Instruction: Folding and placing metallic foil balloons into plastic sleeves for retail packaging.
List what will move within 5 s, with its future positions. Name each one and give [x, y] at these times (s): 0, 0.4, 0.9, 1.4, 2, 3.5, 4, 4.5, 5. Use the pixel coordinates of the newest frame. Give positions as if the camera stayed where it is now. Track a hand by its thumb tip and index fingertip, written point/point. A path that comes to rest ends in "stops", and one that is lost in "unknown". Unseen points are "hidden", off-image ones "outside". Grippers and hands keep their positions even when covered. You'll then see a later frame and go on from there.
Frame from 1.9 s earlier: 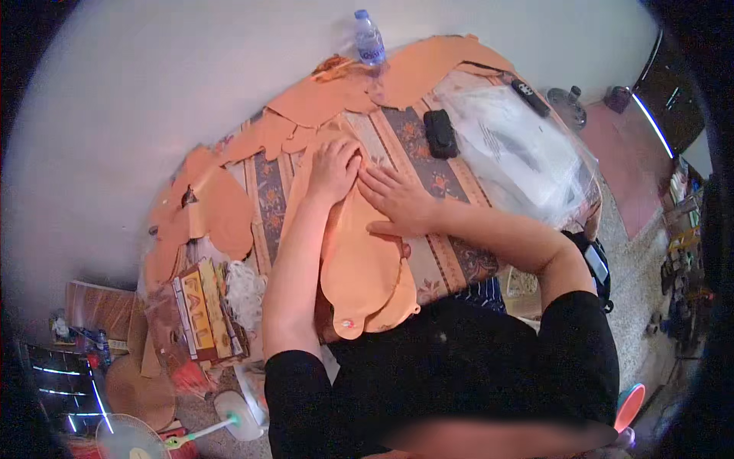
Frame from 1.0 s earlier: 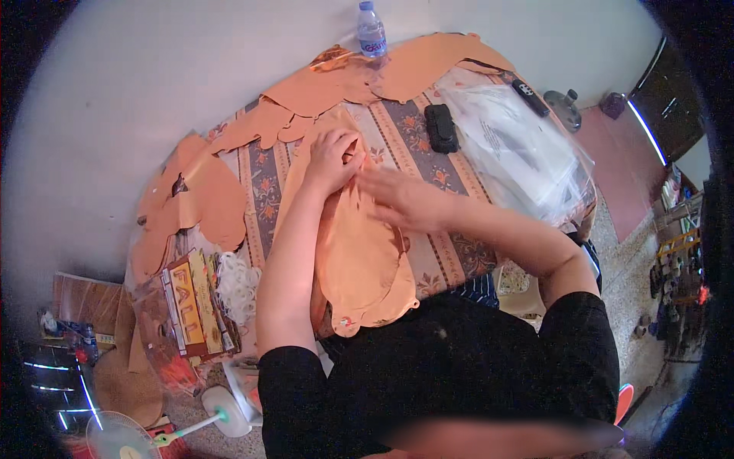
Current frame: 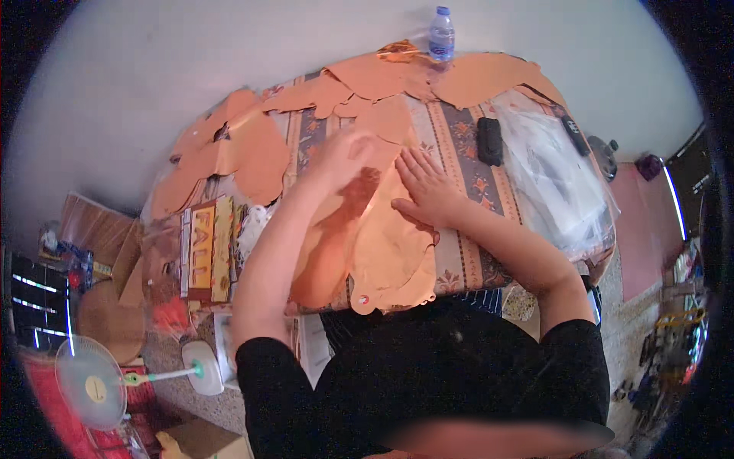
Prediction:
copper foil balloon: [381, 212] [365, 211] [366, 211] [382, 202] [385, 207] [387, 206] [387, 223] [389, 230] [389, 230]
left hand: [367, 143]/[368, 137] [324, 276]/[310, 260] [314, 282]/[309, 274] [380, 287]/[386, 261] [369, 230]/[359, 191] [365, 196]/[358, 175] [377, 288]/[371, 247] [369, 307]/[374, 264] [374, 285]/[385, 270]

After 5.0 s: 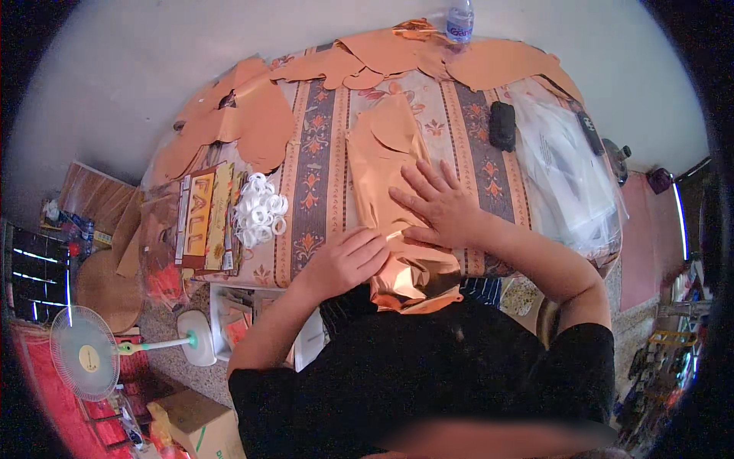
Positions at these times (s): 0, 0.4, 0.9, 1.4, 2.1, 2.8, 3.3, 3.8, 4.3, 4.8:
copper foil balloon: [392, 207] [397, 207] [394, 169] [392, 166] [398, 163] [387, 148] [396, 190] [392, 142] [383, 130] [381, 133]
left hand: [372, 262]/[385, 248] [373, 255]/[381, 237] [367, 204]/[362, 203] [371, 195]/[368, 199] [356, 181]/[349, 161] [365, 185]/[364, 180] [363, 212]/[366, 204] [361, 187]/[362, 181] [366, 167]/[361, 173] [361, 173]/[359, 175]
right hand: [407, 234]/[395, 188] [444, 211]/[418, 183] [433, 207]/[425, 196] [427, 187]/[435, 197] [430, 193]/[446, 200] [424, 174]/[431, 180] [441, 195]/[429, 179] [427, 180]/[424, 179] [421, 156]/[430, 164] [423, 164]/[428, 172]

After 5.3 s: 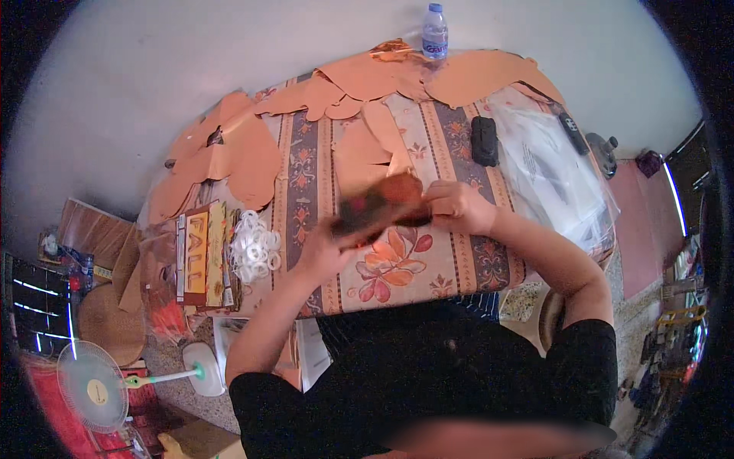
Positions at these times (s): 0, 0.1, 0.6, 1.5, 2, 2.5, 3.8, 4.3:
copper foil balloon: [377, 186] [387, 207] [391, 219] [371, 161] stops
left hand: [364, 244]/[360, 234] [366, 248]/[366, 236] [354, 242]/[362, 229] [355, 197]/[355, 181] [367, 218]/[367, 192] [368, 218]/[367, 191] [340, 210]/[343, 190] [350, 194]/[343, 174]
right hand: [431, 223]/[423, 213] [433, 225]/[421, 211] [427, 228]/[412, 219] [409, 171]/[421, 180] [408, 168]/[413, 170] [392, 190]/[383, 155] unknown

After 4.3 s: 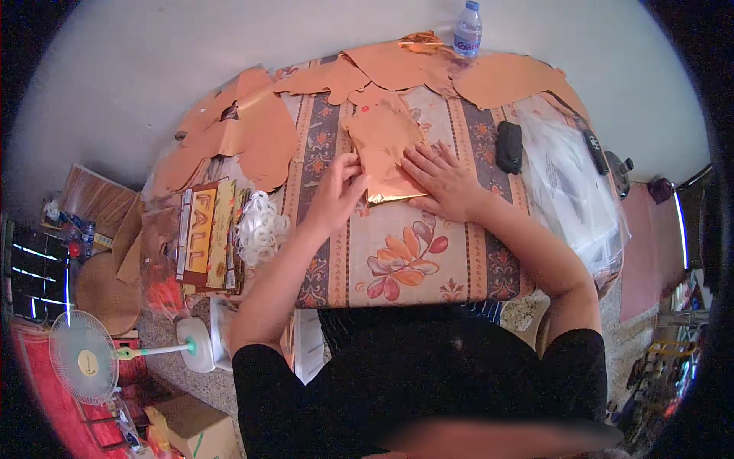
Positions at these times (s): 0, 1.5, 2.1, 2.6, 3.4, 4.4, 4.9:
left hand: [366, 184]/[361, 163] [373, 189]/[351, 149] [362, 184]/[357, 158] [363, 184]/[359, 162] [362, 180]/[358, 149] [379, 187]/[369, 151] unknown
right hand: [413, 201]/[405, 158] [412, 196]/[406, 156] [412, 197]/[405, 155] [413, 193]/[406, 155] [391, 205]/[377, 169] [438, 161]/[425, 143] [434, 156]/[428, 147]

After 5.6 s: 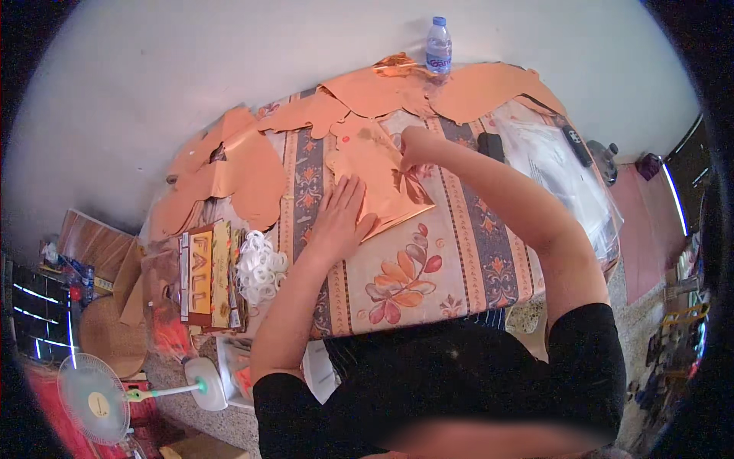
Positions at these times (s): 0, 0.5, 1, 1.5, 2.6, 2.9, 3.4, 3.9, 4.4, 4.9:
copper foil balloon: [377, 177] [378, 176] [381, 190] [375, 223] [394, 192] [395, 195] [385, 202] [385, 203] [385, 206] [386, 210]
right hand: [402, 175]/[411, 165] [402, 171]/[406, 166] [407, 182]/[412, 176] [402, 204]/[411, 199] [419, 174]/[426, 171] [422, 179]/[425, 176] [415, 190]/[421, 182] [411, 192]/[419, 182] [410, 194]/[424, 183] [409, 198]/[418, 187]

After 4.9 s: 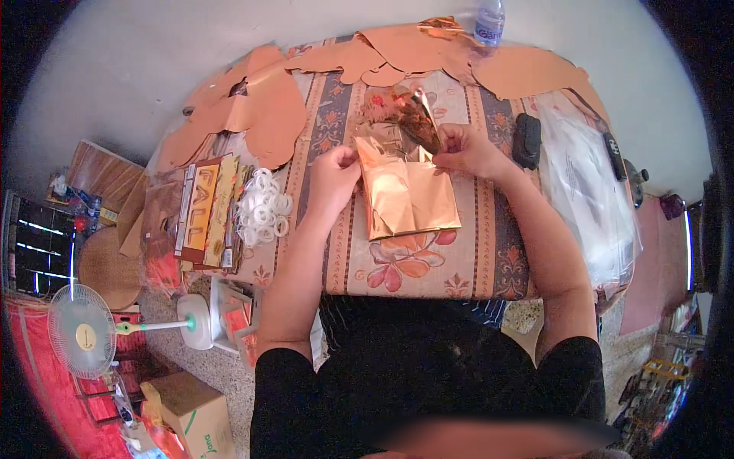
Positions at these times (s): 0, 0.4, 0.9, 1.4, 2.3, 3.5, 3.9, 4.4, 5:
copper foil balloon: [406, 170] [400, 169] [400, 166] [404, 176] [405, 186] [418, 223] [419, 222] [420, 222] [409, 227]
left hand: [363, 159]/[361, 160] [359, 153]/[358, 155] [360, 154]/[357, 148] [363, 166]/[364, 167] [366, 169]/[363, 171] [394, 239]/[397, 217] stops
right hand: [433, 162]/[445, 152] [431, 164]/[437, 154] [430, 160]/[440, 151] [435, 168]/[421, 150] [431, 163]/[429, 159] [461, 194]/[447, 182] [461, 188]/[445, 176] [455, 190]/[453, 180] [424, 230]/[415, 184]

